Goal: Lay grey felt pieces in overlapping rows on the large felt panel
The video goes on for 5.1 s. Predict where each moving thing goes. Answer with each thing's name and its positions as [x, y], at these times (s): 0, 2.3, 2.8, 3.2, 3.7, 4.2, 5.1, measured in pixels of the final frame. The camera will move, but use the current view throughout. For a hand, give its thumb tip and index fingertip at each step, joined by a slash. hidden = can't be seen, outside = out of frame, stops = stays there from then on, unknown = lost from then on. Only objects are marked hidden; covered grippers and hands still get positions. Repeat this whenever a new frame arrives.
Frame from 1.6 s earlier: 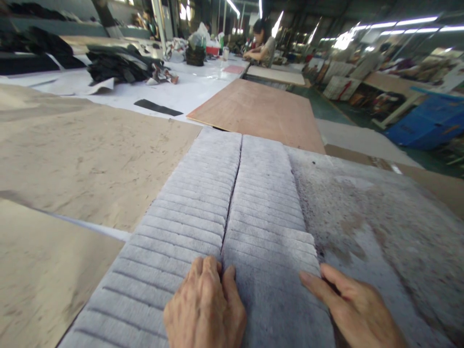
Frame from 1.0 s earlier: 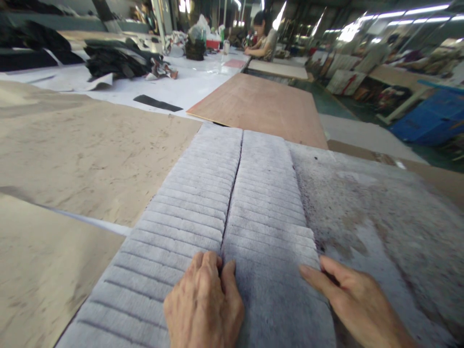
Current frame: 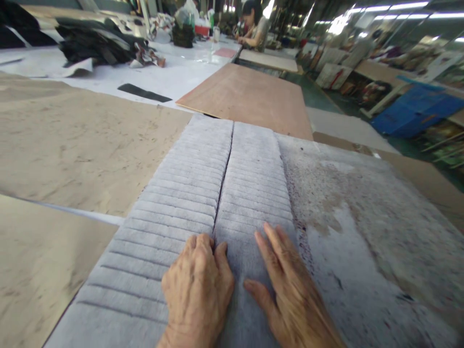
grey felt pieces (thin stack): [255, 280] [256, 307] [261, 293] [263, 303] [263, 303] [262, 309] [265, 308]
left hand: [216, 245]/[213, 256] [240, 323]/[230, 278] [246, 317]/[233, 276] [253, 319]/[233, 276] [255, 322]/[232, 277] [249, 325]/[234, 277] [250, 306]/[243, 265]
right hand: [255, 273]/[263, 235] [278, 259]/[282, 233] [285, 255]/[294, 260] [286, 258]/[302, 282] [285, 260]/[305, 284] [296, 269]/[305, 257] [287, 268]/[288, 281]

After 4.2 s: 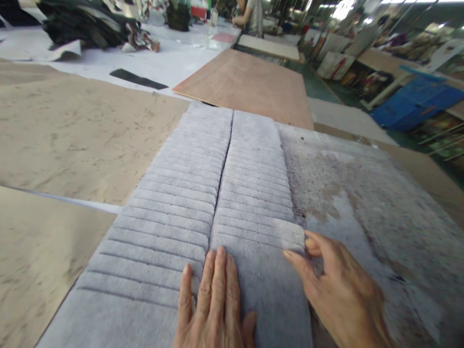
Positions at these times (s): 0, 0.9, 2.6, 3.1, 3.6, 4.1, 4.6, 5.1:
grey felt pieces (thin stack): [262, 290] [265, 289] [248, 299] [251, 297] [260, 308] [262, 292] [259, 295] [260, 287]
left hand: [249, 305]/[235, 262] [250, 287]/[244, 250] unknown
right hand: [297, 252]/[305, 242] [287, 252]/[288, 264] [287, 259]/[285, 243] [261, 311]/[245, 296] [297, 297]/[276, 277] [278, 249]/[274, 249] [280, 246]/[285, 253] [284, 244]/[286, 256]

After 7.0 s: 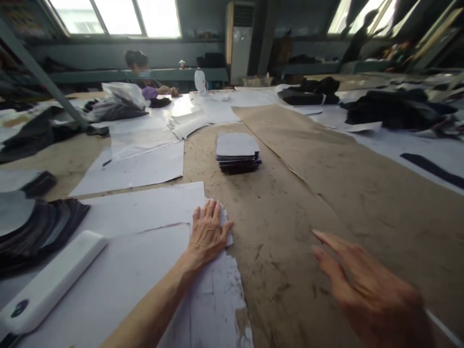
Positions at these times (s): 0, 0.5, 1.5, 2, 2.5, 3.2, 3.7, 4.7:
small bunch of grey-backed maroon pieces: [236, 145] [231, 143] [236, 139] hidden hidden [283, 203] [253, 245] [225, 279]
left hand: [229, 221]/[220, 205] [227, 217]/[220, 202] [228, 218]/[220, 202] [228, 218]/[221, 203] [227, 218]/[220, 202] [223, 217]/[219, 203] [216, 244]/[224, 241] [207, 272]/[213, 262]
right hand: [305, 234]/[297, 222] [230, 157]/[234, 145] [241, 142]/[242, 129] unknown

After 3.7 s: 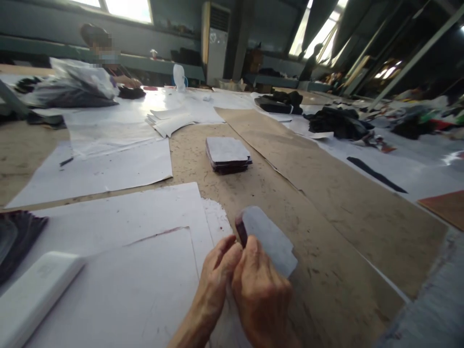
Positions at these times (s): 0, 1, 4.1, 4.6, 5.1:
small bunch of grey-backed maroon pieces: [267, 242] [250, 324] hidden hidden hidden
left hand: [233, 246]/[234, 241] [231, 275]/[232, 264] unknown
right hand: [249, 253]/[247, 236] [279, 263]/[291, 244] unknown

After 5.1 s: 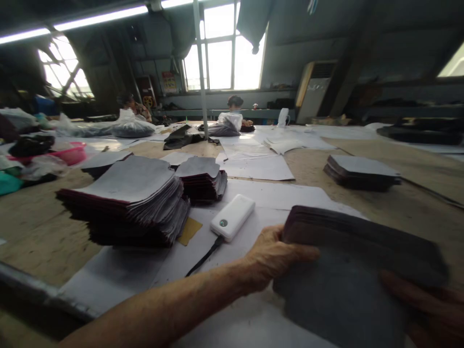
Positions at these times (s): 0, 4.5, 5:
small bunch of grey-backed maroon pieces: [355, 280] [304, 244] [304, 244]
white power bank: [233, 217] [233, 217] [225, 246]
black charging cable: [205, 256] [208, 271] [210, 268]
left hand: [320, 258]/[314, 245] [213, 278]/[204, 289] [209, 278]/[209, 288]
right hand: [371, 270]/[369, 259] [276, 246]/[267, 226] [234, 249]/[215, 237]

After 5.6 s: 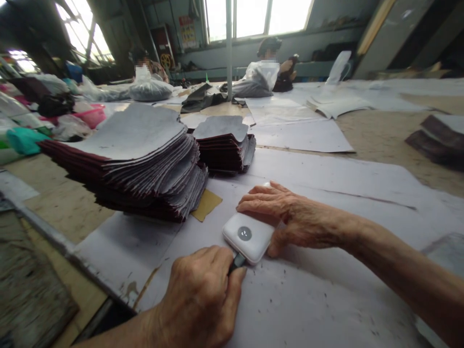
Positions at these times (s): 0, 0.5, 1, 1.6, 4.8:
white power bank: [253, 228] [253, 227] [253, 226] [250, 232] [247, 213]
black charging cable: [237, 261] [236, 260] [236, 254] [220, 246] [174, 241]
left hand: [236, 267]/[232, 280] [237, 266]/[233, 277] [235, 264]/[231, 275] [207, 252]/[205, 258] unknown
right hand: [267, 247]/[238, 217] [266, 248]/[237, 218] [266, 247]/[239, 218] [250, 256]/[237, 224] unknown

